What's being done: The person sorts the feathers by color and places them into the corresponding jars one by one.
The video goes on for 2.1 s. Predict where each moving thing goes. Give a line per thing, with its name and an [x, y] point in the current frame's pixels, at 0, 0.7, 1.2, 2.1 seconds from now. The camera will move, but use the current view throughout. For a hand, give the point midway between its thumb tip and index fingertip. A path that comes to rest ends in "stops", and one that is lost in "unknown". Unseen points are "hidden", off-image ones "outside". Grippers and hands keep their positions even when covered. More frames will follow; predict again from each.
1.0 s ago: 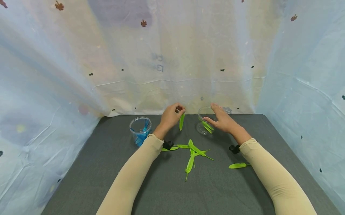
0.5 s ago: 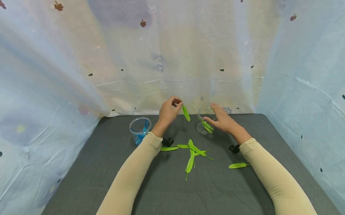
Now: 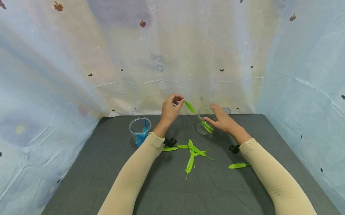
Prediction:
green feather: [190, 107] [198, 110] [202, 113] [206, 125]
left hand: [182, 99] [190, 102] [195, 107] [196, 113]

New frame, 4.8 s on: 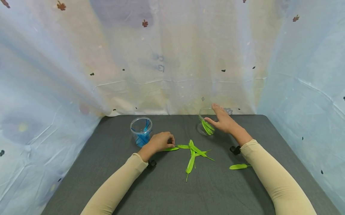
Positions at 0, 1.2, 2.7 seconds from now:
green feather: [184, 147] [182, 140] [194, 111]
left hand: [172, 148] [172, 135] [183, 109]

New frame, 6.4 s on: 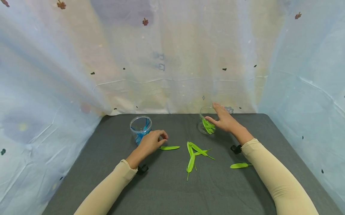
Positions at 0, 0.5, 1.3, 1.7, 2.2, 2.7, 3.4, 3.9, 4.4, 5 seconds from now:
green feather: [170, 148] [170, 148] [170, 148] [169, 147] [171, 146] [175, 144] [183, 136] [188, 125] [190, 119] [192, 111]
left hand: [165, 141] [158, 149] [155, 152] [154, 153] [154, 152] [159, 148] [167, 137] [170, 127] [172, 117] [177, 109]

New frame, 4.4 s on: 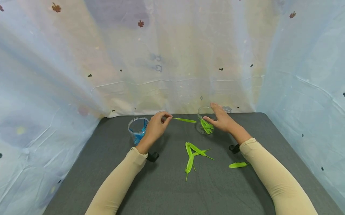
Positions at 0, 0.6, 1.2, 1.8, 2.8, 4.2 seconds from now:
green feather: [186, 120] [188, 112] [197, 111] [202, 113] [206, 124] hidden
left hand: [170, 118] [174, 110] [183, 107] [191, 108] [200, 111] [192, 132]

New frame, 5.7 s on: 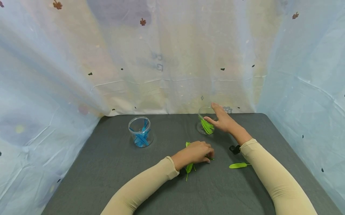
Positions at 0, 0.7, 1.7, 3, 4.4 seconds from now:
green feather: hidden [195, 145] hidden [188, 140] [195, 108]
left hand: [209, 162] [209, 163] [210, 161] [191, 132] [184, 104]

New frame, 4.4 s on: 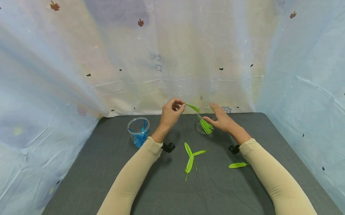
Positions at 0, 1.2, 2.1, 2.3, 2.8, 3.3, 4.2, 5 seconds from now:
green feather: [194, 108] [203, 114] [206, 125] hidden hidden hidden hidden hidden
left hand: [183, 104] [193, 109] [194, 113] [192, 116] [189, 126] [187, 142] [186, 168] [185, 178]

